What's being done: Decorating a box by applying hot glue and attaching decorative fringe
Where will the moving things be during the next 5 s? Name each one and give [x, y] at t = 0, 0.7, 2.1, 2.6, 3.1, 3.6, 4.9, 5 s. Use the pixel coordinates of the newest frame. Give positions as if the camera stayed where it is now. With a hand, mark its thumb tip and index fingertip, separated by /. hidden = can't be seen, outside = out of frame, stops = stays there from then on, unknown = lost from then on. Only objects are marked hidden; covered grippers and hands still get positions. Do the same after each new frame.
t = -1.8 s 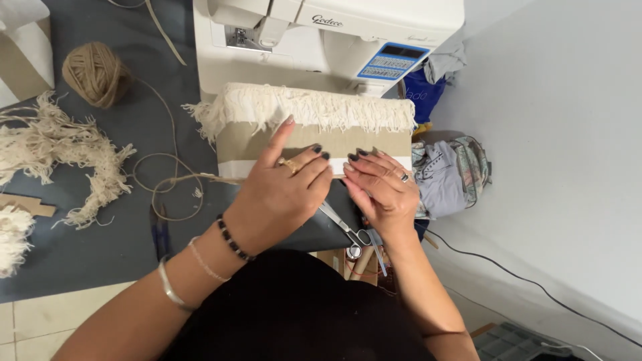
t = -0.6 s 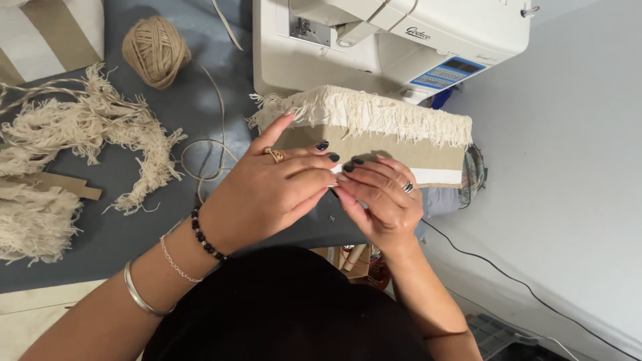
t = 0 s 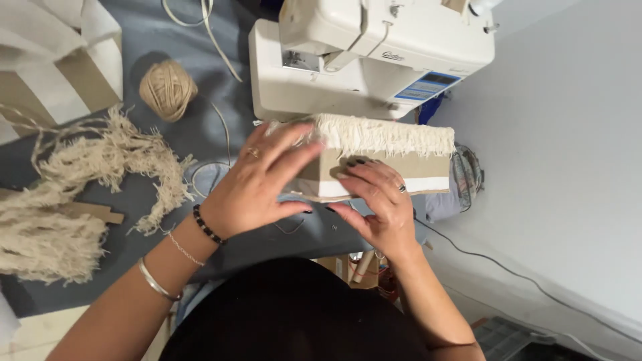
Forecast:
fringed striped fabric-covered box: [359, 160] [414, 165] [395, 176] [390, 178] [387, 177] [451, 200] [498, 190] [500, 193]
silver metal scissors: [373, 236] [373, 236] [373, 236] [373, 236] [373, 236] [373, 236] [359, 238] [360, 238]
strand of jute twine: [211, 180] [404, 194] [342, 229] [321, 226] [359, 241] [461, 217] [431, 220] [433, 222]
left hand: [313, 214]/[324, 142] [389, 208]/[447, 115] [354, 247]/[356, 249] [320, 238]/[316, 243] [351, 241]/[349, 233] [460, 256]/[472, 230] [498, 215]/[493, 211] [500, 217]/[494, 212]
right hand: [331, 206]/[343, 180] [427, 206]/[450, 186] [448, 207]/[464, 192] [451, 209]/[466, 194] [451, 211]/[464, 193] [449, 220]/[480, 196] [378, 252]/[376, 243] [375, 251]/[375, 247]

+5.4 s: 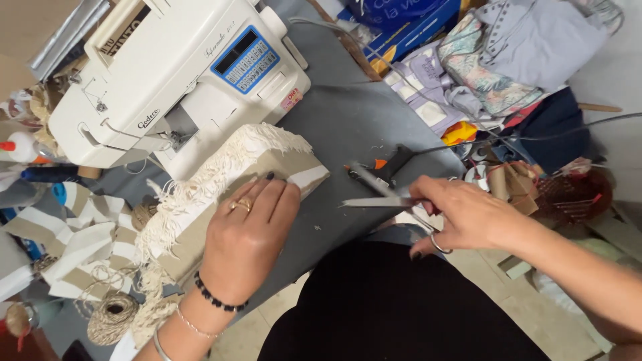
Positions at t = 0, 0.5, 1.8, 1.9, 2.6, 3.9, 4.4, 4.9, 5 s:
fringed striped fabric-covered box: [233, 191] [201, 202] [203, 195] [203, 193] [197, 196] [217, 208] [210, 221] [224, 217] [224, 217]
silver metal scissors: [399, 203] [364, 195] [357, 190] [358, 189] [354, 194] [344, 225] stops
strand of jute twine: hidden hidden hidden hidden hidden [284, 220] [277, 239] [193, 249] [199, 287]
left hand: [283, 186]/[290, 195] [274, 196]/[279, 203] [291, 178]/[297, 183] [288, 178]/[296, 182] [288, 182]/[295, 185] [262, 255]/[265, 247] [242, 259]/[248, 257] [221, 329]/[219, 312] [229, 332]/[234, 315]
right hand: [414, 256]/[415, 199] [370, 244]/[392, 202] [349, 237]/[381, 201] [350, 235]/[382, 202] [346, 234]/[376, 210] [302, 198]/[298, 186] [287, 205]/[284, 191] [270, 248]/[234, 212] [207, 248]/[174, 230]

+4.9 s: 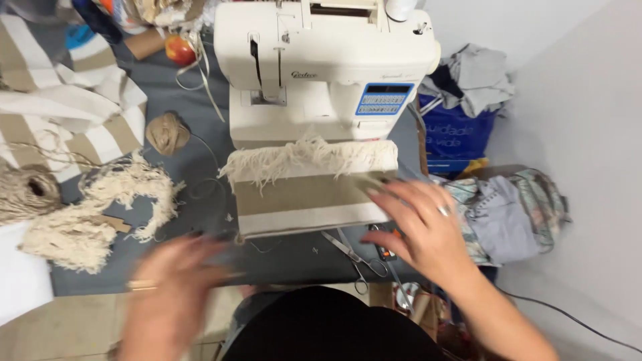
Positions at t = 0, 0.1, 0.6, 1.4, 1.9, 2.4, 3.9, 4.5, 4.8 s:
fringed striped fabric-covered box: [313, 189] [313, 189] [292, 186] [296, 193] [304, 196] [318, 183] stops
silver metal scissors: [353, 257] [353, 257] [353, 257] [353, 257] [353, 257] [353, 257] [365, 279] [412, 299] [385, 303]
strand of jute twine: [216, 191] [199, 205] stops
left hand: [214, 281]/[224, 264] [266, 286]/[280, 275] [269, 269]/[286, 245] [291, 262]/[285, 253] [300, 303]/[297, 253] [234, 278]/[246, 271] [207, 222]/[202, 196] [240, 255]/[239, 251] [225, 230]/[246, 229]
right hand: [362, 239]/[376, 194] [336, 204]/[330, 173] [300, 187]/[299, 147] [335, 169]/[330, 145] [448, 186]/[440, 191] [390, 251]/[397, 257] [362, 291]/[370, 257] [435, 336]/[421, 307] [381, 355]/[391, 294]

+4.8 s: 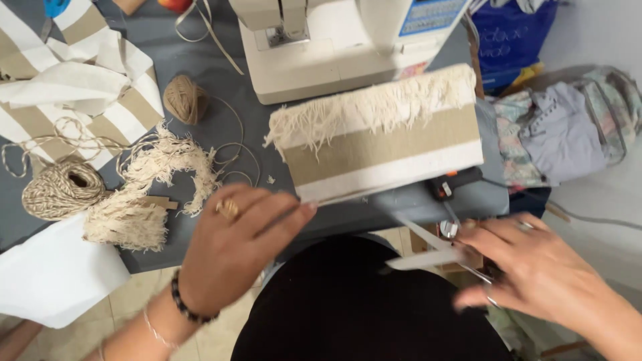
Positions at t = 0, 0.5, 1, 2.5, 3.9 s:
silver metal scissors: [456, 256] [370, 222] [351, 195] [367, 223] [354, 214]
strand of jute twine: [237, 160] [237, 160] [237, 160] [237, 160] [240, 190]
left hand: [287, 217]/[308, 211] [302, 202]/[271, 211] [315, 198]/[310, 192] [175, 157]/[188, 158] [251, 219]/[246, 205]
right hand: [458, 307]/[461, 245] [355, 271]/[402, 240] [332, 252]/[375, 221] [388, 246]/[388, 222] [357, 233]/[363, 231]

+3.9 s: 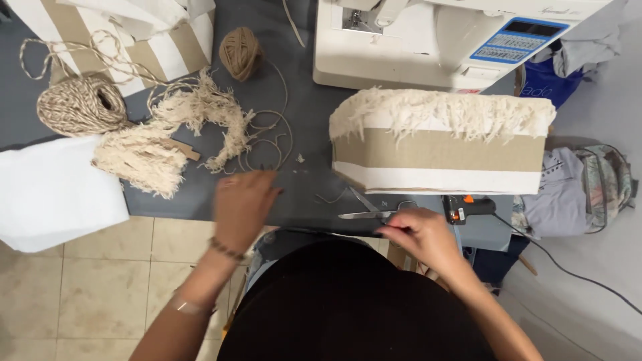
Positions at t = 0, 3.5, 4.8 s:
strand of jute twine: [263, 160] [213, 109] [301, 222]
left hand: [277, 191]/[275, 175] [137, 135]/[145, 156] [228, 205]/[236, 207]
right hand: [382, 232]/[388, 231] outside [364, 242]/[359, 240]

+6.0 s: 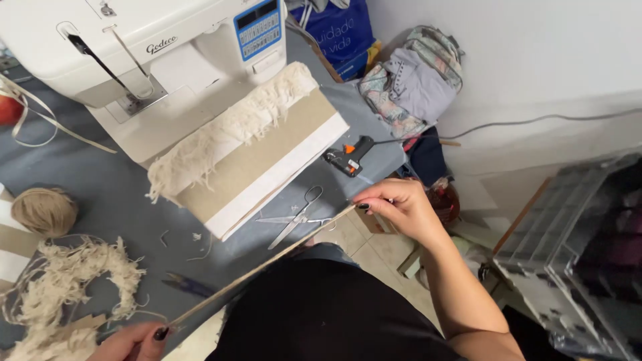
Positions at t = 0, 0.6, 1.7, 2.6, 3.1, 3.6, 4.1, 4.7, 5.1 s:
strand of jute twine: [266, 265] [266, 254] [305, 241] [386, 177] [374, 159] [358, 142] [363, 130] [343, 131] [342, 130]
left hand: [160, 333]/[175, 328] [142, 354]/[155, 351] unknown
right hand: [363, 204]/[356, 201] [378, 162]/[376, 156] [339, 242]/[325, 245] [394, 171]/[393, 165] [390, 143]/[384, 143] [372, 127]/[368, 123] [369, 127]/[366, 122] [350, 136]/[347, 124] [350, 130]/[348, 126]

